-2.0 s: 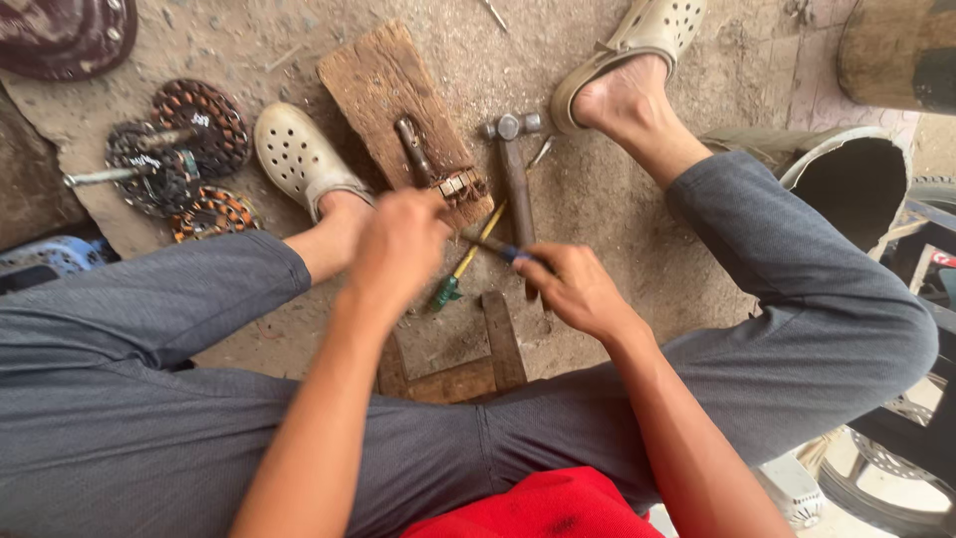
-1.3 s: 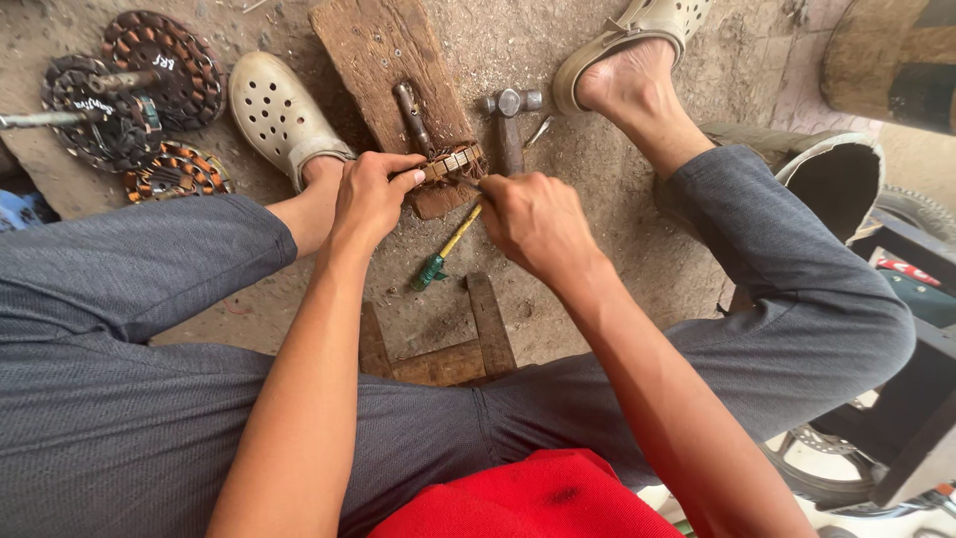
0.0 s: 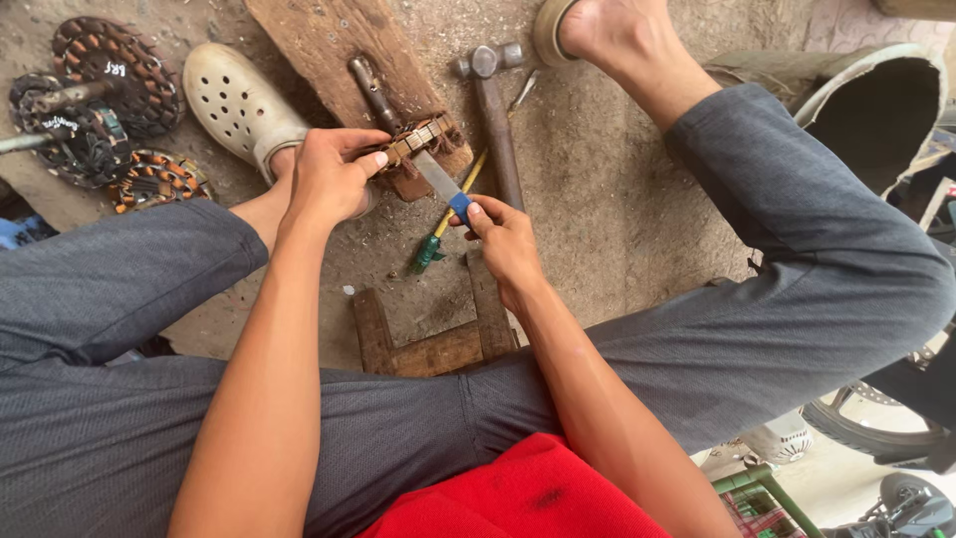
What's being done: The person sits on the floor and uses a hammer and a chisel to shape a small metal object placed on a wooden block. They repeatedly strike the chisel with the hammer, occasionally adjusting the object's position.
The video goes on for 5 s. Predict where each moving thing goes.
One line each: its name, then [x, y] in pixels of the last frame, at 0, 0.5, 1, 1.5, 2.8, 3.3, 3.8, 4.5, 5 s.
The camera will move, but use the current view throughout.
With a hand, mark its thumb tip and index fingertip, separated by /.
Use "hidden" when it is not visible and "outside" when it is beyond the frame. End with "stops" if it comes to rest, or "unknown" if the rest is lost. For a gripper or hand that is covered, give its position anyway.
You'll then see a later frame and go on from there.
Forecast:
blue-handled chisel: [451, 193] [454, 173] hidden hidden [432, 166] [452, 150] [444, 146] [444, 161] [450, 148]
ball-peen hammer: [497, 123] [497, 123] [497, 123] [497, 123] [597, 96] [497, 251] [632, 169] [547, 248] [601, 219]
copper-wound stator with shaft: [414, 140] [419, 140] [416, 136] [397, 124] [406, 127] stops
left hand: [385, 160]/[388, 138] [391, 156]/[394, 133] [390, 156]/[393, 132] [416, 167]/[420, 109] [408, 175]/[435, 138] [419, 174]/[440, 132] [425, 166]/[442, 132] [420, 169]/[442, 145] [435, 167]/[441, 150]
right hand: [470, 201]/[458, 197] [469, 195]/[460, 175] [454, 182]/[449, 174] [438, 170]/[433, 153] [560, 181]/[567, 177] [542, 338]/[558, 300] [591, 301]/[617, 288] [554, 339]/[576, 311] [583, 324]/[602, 327]

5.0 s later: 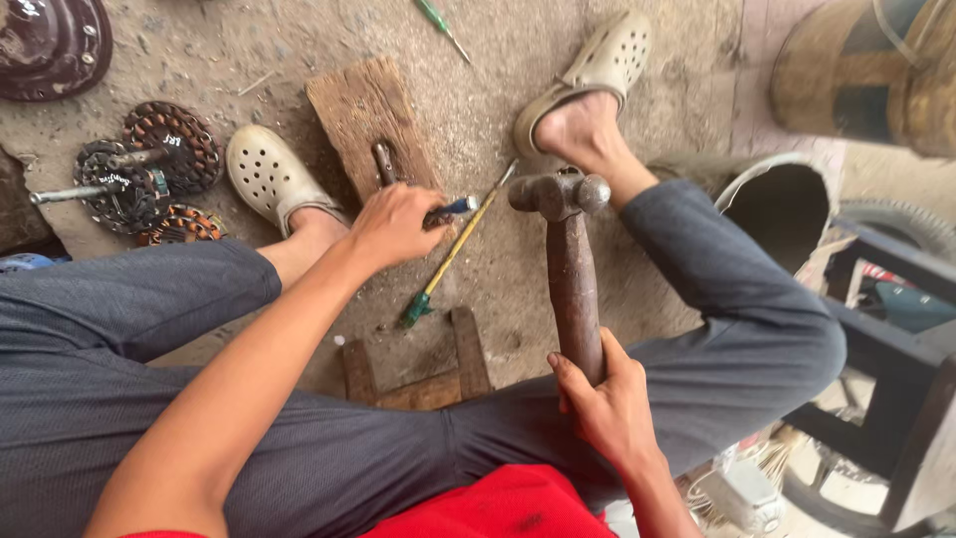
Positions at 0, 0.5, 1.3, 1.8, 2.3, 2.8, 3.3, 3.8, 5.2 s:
blue-handled chisel: [447, 211] [398, 190] [396, 215] [411, 227] [423, 215] [389, 184] [411, 212] [443, 230] [381, 198]
ball-peen hammer: [571, 269] [582, 270] [539, 269] [489, 288] [519, 264] [606, 242] [581, 251] [538, 287] [562, 238]
left hand: [433, 225]/[440, 212] [411, 205]/[409, 192] [405, 223]/[409, 200] [425, 227]/[415, 191] [435, 223]/[421, 199] [415, 191]/[397, 196] [427, 214]/[418, 200] [440, 238]/[432, 199] [394, 199]/[388, 192]
right hand: [556, 359]/[573, 364] [561, 349]/[569, 350] [544, 355]/[557, 333] [516, 359]/[536, 320] [526, 354]/[543, 322] [582, 324]/[585, 325] [567, 323]/[571, 326] [536, 364]/[556, 319] [554, 284]/[561, 286]

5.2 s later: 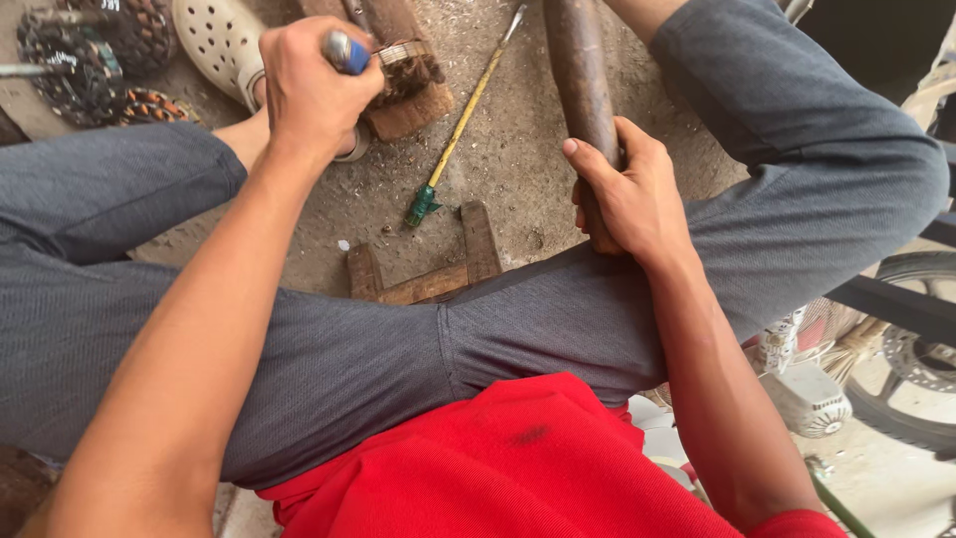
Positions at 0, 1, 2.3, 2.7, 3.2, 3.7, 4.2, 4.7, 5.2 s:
blue-handled chisel: [350, 55] [373, 84] [412, 50] [360, 51] [330, 66] [358, 73] [383, 82] [278, 7] [414, 122]
ball-peen hammer: [580, 82] [554, 77] [563, 44] [620, 64] [601, 65] [581, 67] [545, 68] [531, 76] [480, 49]
left hand: [366, 57]/[357, 45] [384, 57]/[374, 55] [413, 77]/[393, 28] [382, 19]/[363, 14] [349, 49]/[344, 44] [372, 63]/[361, 57] [394, 87]/[377, 49] outside [422, 145]/[398, 151]
right hand: [569, 144]/[580, 150] [552, 142]/[568, 145] [556, 191]/[579, 164] [600, 139]/[602, 155] [586, 119]/[590, 137] [576, 124]/[580, 139] [554, 153]/[571, 159] [541, 137]/[561, 146] [494, 125]/[489, 91]

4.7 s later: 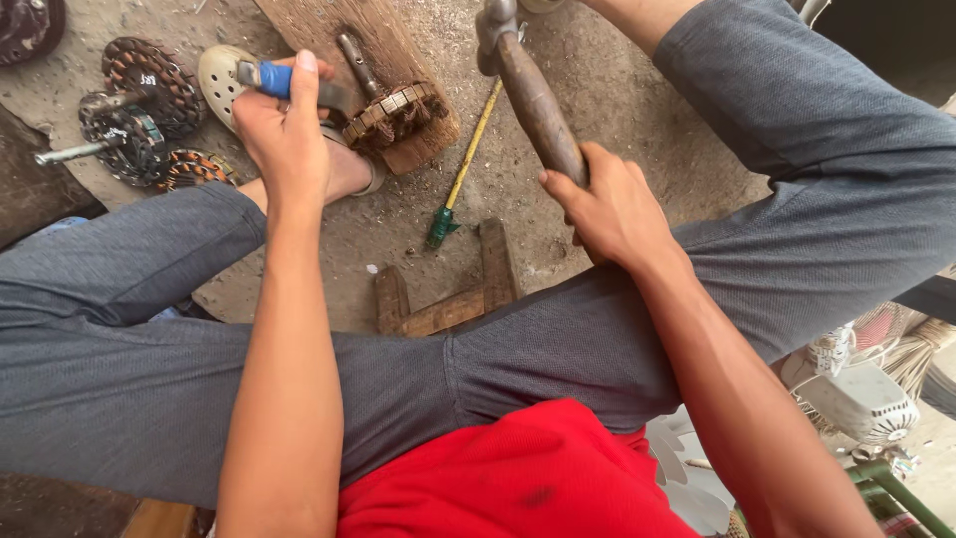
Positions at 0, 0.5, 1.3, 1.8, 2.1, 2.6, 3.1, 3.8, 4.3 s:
blue-handled chisel: [293, 85] [425, 168] [425, 106] hidden hidden hidden [414, 135] [486, 135] [439, 121]
ball-peen hammer: [535, 108] [487, 82] [522, 84] stops
copper-wound stator with shaft: [391, 109] [391, 109] [401, 110] [408, 116] [404, 124] [404, 118] [402, 113] [364, 102] [359, 103]
left hand: [303, 56]/[321, 68] [433, 190]/[413, 196] [364, 120]/[360, 105] [376, 125]/[372, 112] [380, 129]/[374, 117] [382, 122]/[376, 111] [367, 126]/[365, 117] [350, 128]/[332, 103] [336, 134]/[328, 108]
right hand: [545, 174]/[569, 177] [503, 159]/[497, 125] [453, 135]/[437, 100] [424, 124]/[408, 110] [410, 116]/[404, 110] [387, 109]/[411, 111] [404, 133]/[403, 131] [500, 136]/[505, 145] [469, 129]/[449, 123]

